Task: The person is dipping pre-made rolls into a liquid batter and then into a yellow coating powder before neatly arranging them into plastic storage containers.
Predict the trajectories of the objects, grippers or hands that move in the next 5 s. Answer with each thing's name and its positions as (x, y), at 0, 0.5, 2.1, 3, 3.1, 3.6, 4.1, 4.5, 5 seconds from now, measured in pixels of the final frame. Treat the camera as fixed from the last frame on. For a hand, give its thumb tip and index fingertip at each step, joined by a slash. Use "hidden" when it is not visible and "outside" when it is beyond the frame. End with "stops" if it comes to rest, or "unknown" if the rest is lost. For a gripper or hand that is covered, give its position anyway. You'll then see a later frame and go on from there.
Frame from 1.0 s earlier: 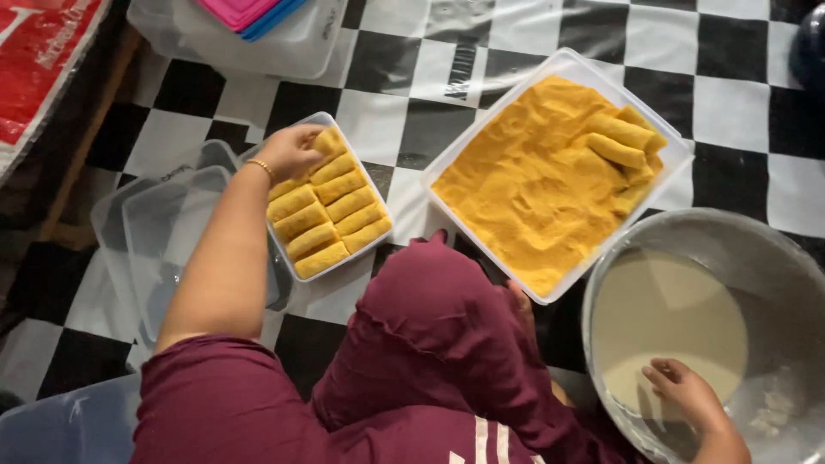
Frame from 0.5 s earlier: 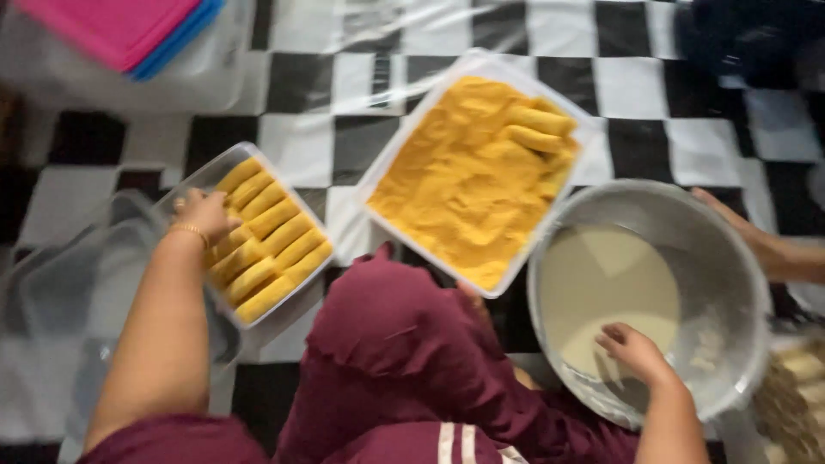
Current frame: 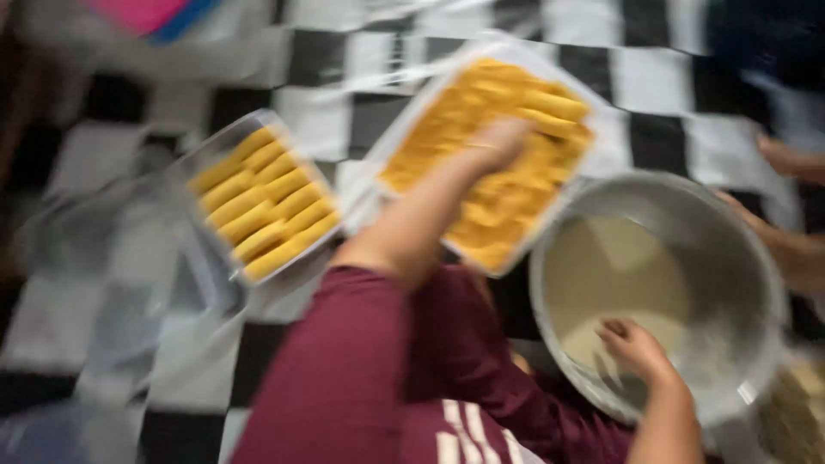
yellow coated roll: (547, 124) (510, 122) (218, 172) (211, 183) stops
yellow coated roll: hidden hidden (557, 134) (515, 157) (513, 148) (217, 146) (212, 157) (208, 168) (208, 168)
yellow coated roll: (554, 106) (554, 106) (554, 106) (554, 106) (554, 106) (554, 106) (554, 106) (568, 110) (520, 142)
left hand: (530, 138)/(536, 132) (531, 143)/(531, 135) (223, 180)/(236, 170) (508, 138)/(515, 138) (497, 151)/(510, 136) (199, 159)/(202, 139) (212, 146)/(208, 147) (570, 116)/(569, 104) (570, 131)/(545, 119)
right hand: (598, 335)/(607, 327) (607, 330)/(605, 323) (603, 354)/(602, 348) (589, 332)/(589, 325) (590, 335)/(591, 328) (603, 340)/(612, 334) (603, 347)/(610, 342) (587, 334)/(592, 325) (591, 320)/(592, 314)

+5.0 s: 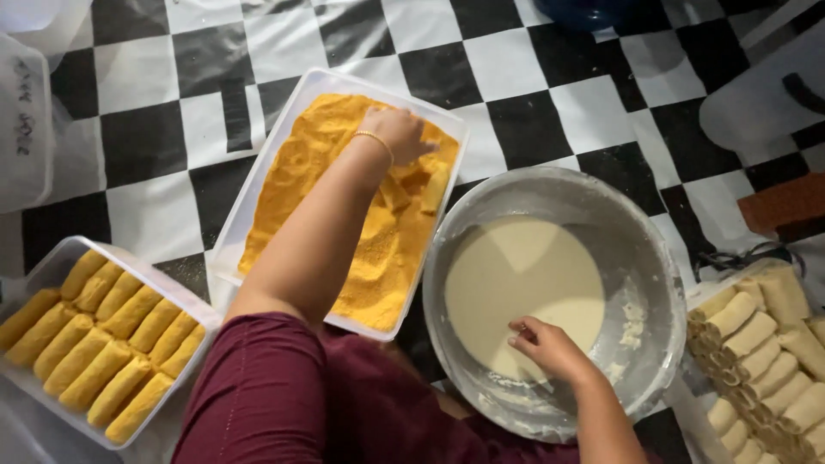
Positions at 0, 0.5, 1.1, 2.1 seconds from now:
yellow coated roll: (387, 176) (357, 213) (205, 277) hidden
left hand: (434, 153)/(406, 144) (361, 229)/(356, 204) (208, 288)/(206, 250) (354, 212)/(321, 208)
right hand: (513, 342)/(514, 330) (512, 347)/(512, 332) (528, 334)/(531, 326) (524, 337)/(526, 323)

